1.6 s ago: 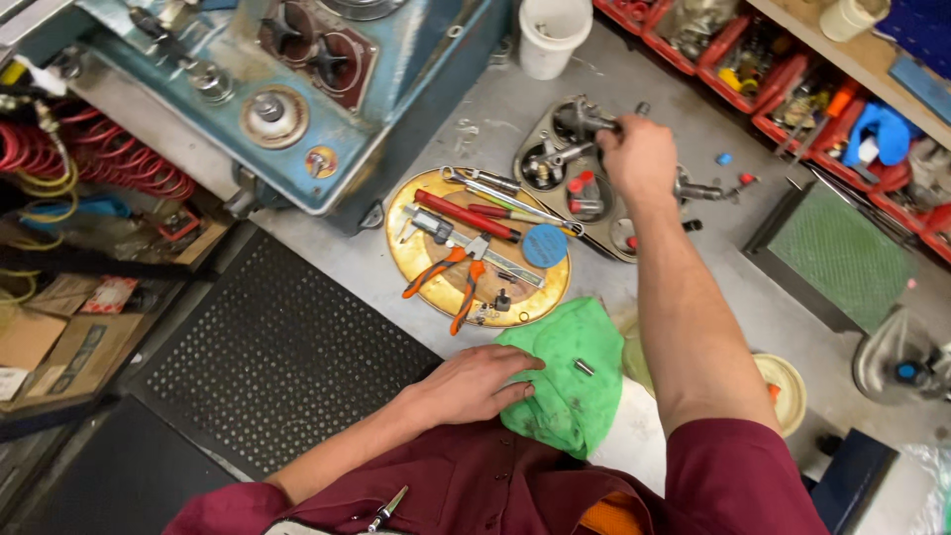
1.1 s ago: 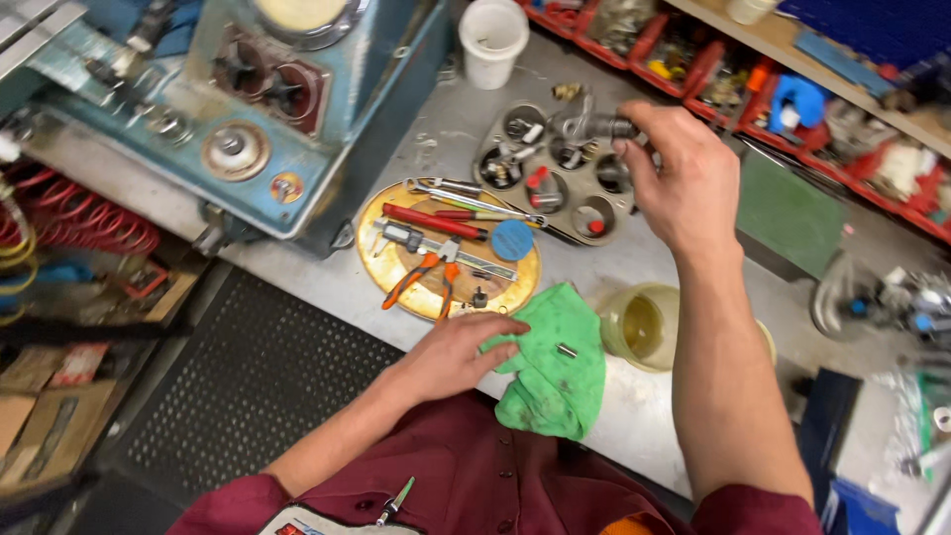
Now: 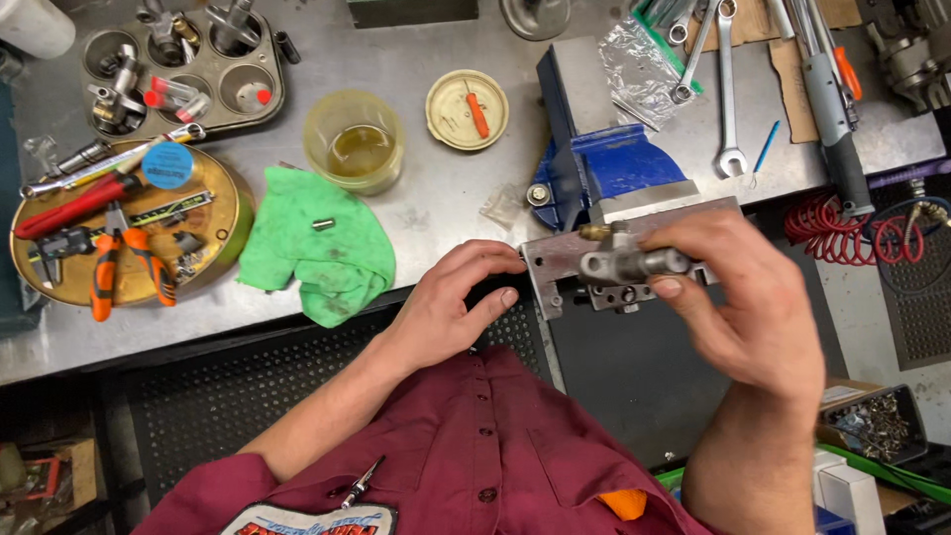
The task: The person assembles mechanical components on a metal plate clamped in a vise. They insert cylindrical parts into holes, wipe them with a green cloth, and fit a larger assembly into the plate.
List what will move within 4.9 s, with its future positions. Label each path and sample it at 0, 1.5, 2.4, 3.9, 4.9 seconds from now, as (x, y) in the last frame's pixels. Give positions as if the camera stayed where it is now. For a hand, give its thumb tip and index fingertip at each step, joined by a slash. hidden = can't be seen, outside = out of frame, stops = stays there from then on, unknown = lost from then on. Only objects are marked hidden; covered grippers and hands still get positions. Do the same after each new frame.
steel injector body with brass fitting: (630, 263) (712, 259) (690, 268) (604, 346) (584, 299)
socket head bolt: hidden hidden (511, 257) hidden (536, 274)
left hand: (513, 290)/(521, 270) (595, 276)/(582, 267) (517, 241)/(534, 249) (559, 344)/(570, 357) (541, 294)/(577, 256)
right hand: (656, 278)/(651, 241) (793, 254)/(763, 218) (739, 276)/(733, 244) (652, 357)/(608, 348) (661, 282)/(662, 254)

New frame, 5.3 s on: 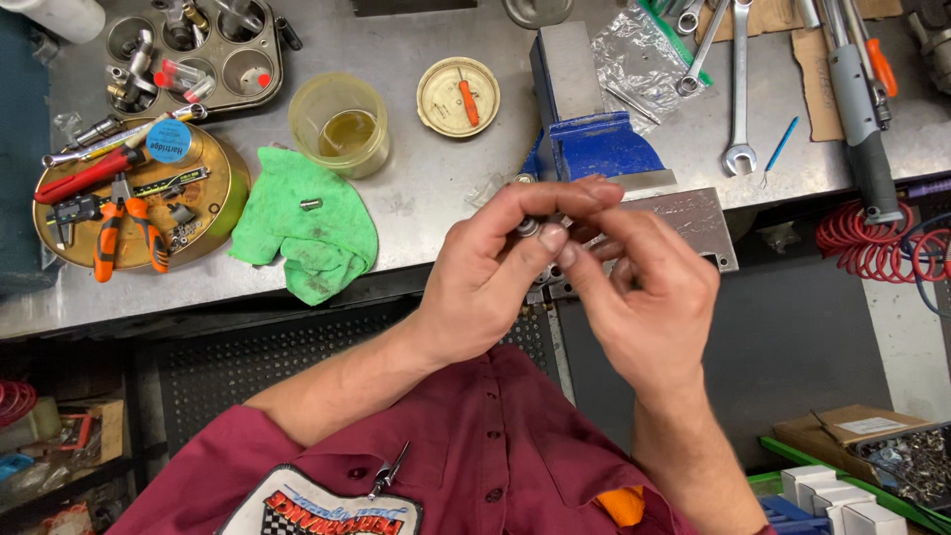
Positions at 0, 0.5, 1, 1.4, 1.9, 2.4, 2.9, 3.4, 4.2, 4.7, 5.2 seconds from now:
green cloth: (308, 224) (308, 224) (308, 224) (308, 224) (308, 224) (308, 224) (305, 217) (326, 225) (354, 257) stops
cylindrical steel sleeve nut: hidden hidden hidden hidden hidden hidden hidden hidden hidden (127, 39) (96, 7)
socket head bolt: (528, 226) (474, 225) (485, 251) (492, 268) (500, 285) stops
socket head bolt: (563, 227) (613, 236) (572, 260) (568, 270) (560, 287) (583, 289) stops
left hand: (557, 234)/(589, 204) (510, 234)/(521, 178) (521, 285)/(537, 243) (513, 290)/(531, 239) (501, 300)/(506, 264) (341, 263)/(332, 238) (321, 255)/(324, 247) (291, 238)/(298, 232) (132, 126)/(155, 129) (116, 47)/(111, 36) (105, 24)/(98, 8)
right hand: (564, 242)/(579, 218) (598, 262)/(627, 224) (563, 273)/(576, 242) (557, 276)/(559, 261) (549, 280)/(541, 273) (391, 395)/(378, 373) (330, 260)/(319, 229) (350, 248)/(342, 232) (325, 251)/(318, 223) (244, 193)/(250, 181) (242, 189)/(244, 176)

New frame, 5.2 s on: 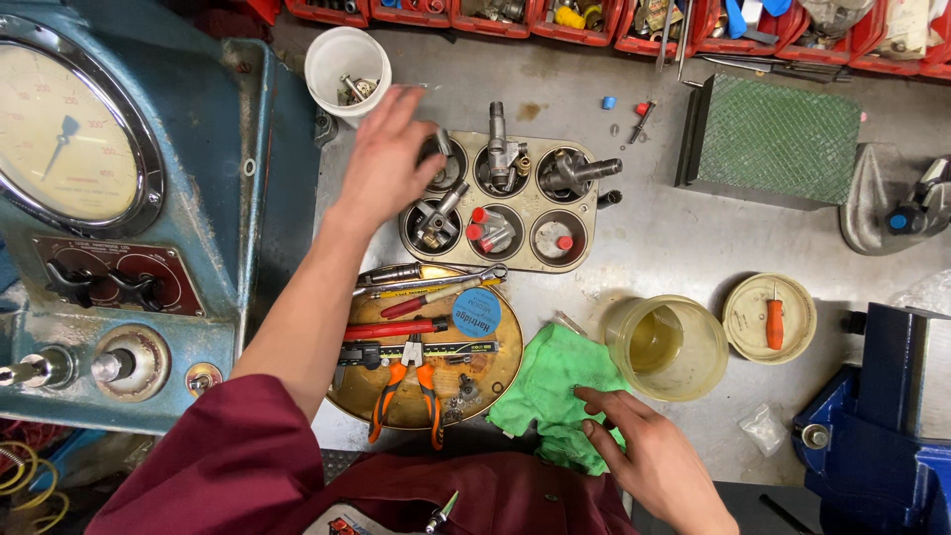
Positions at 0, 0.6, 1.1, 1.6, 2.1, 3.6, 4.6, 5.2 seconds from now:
green cloth: (559, 394) (559, 394) (557, 382) (569, 418) (570, 424) (577, 427) (576, 443) (578, 444)
cylindrical steel sleeve nut: (443, 144) (615, 416) (657, 472) (607, 425) (594, 419) (647, 420) (620, 415) (620, 417)
left hand: (443, 163)/(436, 138) (600, 446)/(617, 406) (561, 343)/(571, 328) (594, 424)/(590, 409) (588, 428)/(597, 418) (605, 404)/(599, 393) (605, 414)/(610, 405) (608, 417)/(608, 403)
right hand: (586, 428)/(574, 395) (602, 421)/(599, 385) (642, 479)/(655, 447) (596, 434)/(604, 409) (605, 423)/(591, 420) (641, 431)/(653, 408) (623, 423)/(627, 405) (622, 426)/(627, 409)

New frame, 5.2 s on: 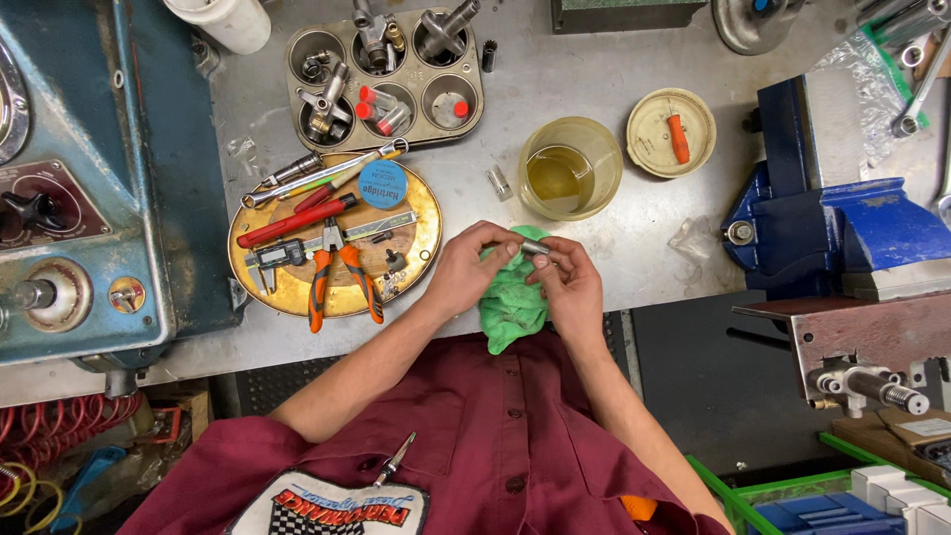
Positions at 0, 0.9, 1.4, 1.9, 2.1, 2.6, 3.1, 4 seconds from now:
green cloth: (513, 297) (515, 297) (517, 298) (511, 297) (513, 290) (515, 296) (518, 274) (505, 262)
cylindrical steel sleeve nut: (535, 250) (537, 251) (543, 241) (540, 238) (558, 235) (539, 254) (510, 262) (521, 275)
left hand: (520, 250)/(520, 239) (525, 247)/(532, 229) (526, 243)/(528, 230) (522, 241)/(521, 229) (507, 245)/(509, 234) (535, 265)/(543, 243) (513, 277)/(513, 252) (519, 283)/(521, 271)
right hand: (538, 257)/(542, 244) (539, 262)/(546, 241) (550, 245)/(550, 245) (542, 244)/(547, 236) (553, 245)/(564, 232) (546, 272)/(563, 240) (549, 293)/(547, 281) (540, 284)/(538, 276)

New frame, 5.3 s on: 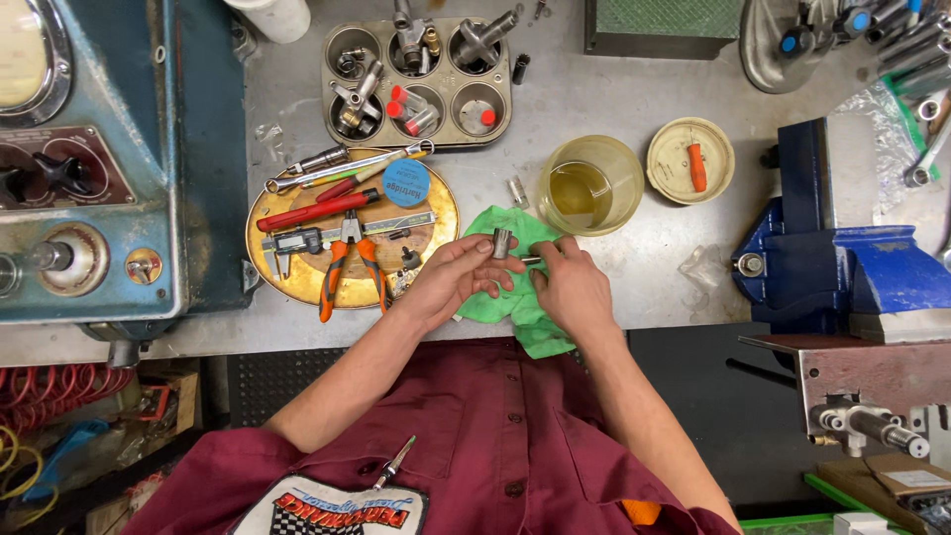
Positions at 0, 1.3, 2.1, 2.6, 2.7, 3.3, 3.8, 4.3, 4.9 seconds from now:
steel injector body with brass fitting: (409, 36) (409, 36) (409, 36) (409, 36) (409, 36) (399, 12) (382, 6) (458, 142) (577, 201)
cylindrical steel sleeve nut: (501, 242) (504, 274) stops
left hand: (492, 247)/(514, 242) (499, 231)/(503, 224) (522, 268)/(534, 244) (521, 256)/(527, 251) (517, 253)/(522, 247) (395, 26)/(387, 3) (366, 24)/(368, 9) (437, 163)/(436, 148) (583, 216)/(585, 188)
right hand: (536, 276)/(536, 255) (535, 266)/(542, 246) (533, 264)/(535, 258) (531, 266)/(535, 262) (531, 270)/(536, 261) (525, 274)/(526, 257) (530, 263)/(534, 248) (502, 222)/(515, 167) (624, 229)/(592, 197)

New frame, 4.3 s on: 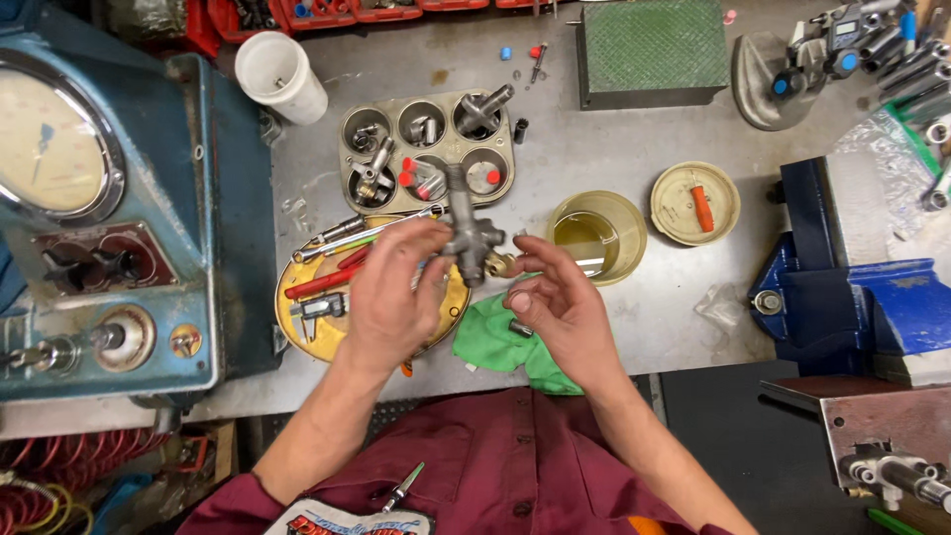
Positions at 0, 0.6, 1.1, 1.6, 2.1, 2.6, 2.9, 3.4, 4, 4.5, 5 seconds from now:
steel injector body with brass fitting: (467, 230) (582, 276) (594, 269) (598, 286) (614, 279) (609, 280) (593, 282) (557, 297) (513, 293) (500, 258) (476, 217)
left hand: (448, 252)/(446, 239) (588, 298)/(587, 272) (572, 269)/(575, 250) (579, 272)/(588, 240) (595, 270)/(604, 227) (604, 293)/(598, 251) (597, 296)/(589, 255) (556, 310)/(542, 270) (504, 284)/(491, 258) (488, 238)/(485, 222) (468, 199)/(465, 172)
right hand: (513, 296)/(523, 241) (633, 297)/(600, 265) (645, 319)/(634, 259) (629, 342)/(641, 271) (655, 323)/(667, 281) (661, 307)/(665, 271) (639, 301)/(633, 268) (583, 303)/(564, 314) (528, 308)/(504, 332) (526, 269)/(498, 303) (499, 235)/(489, 231)

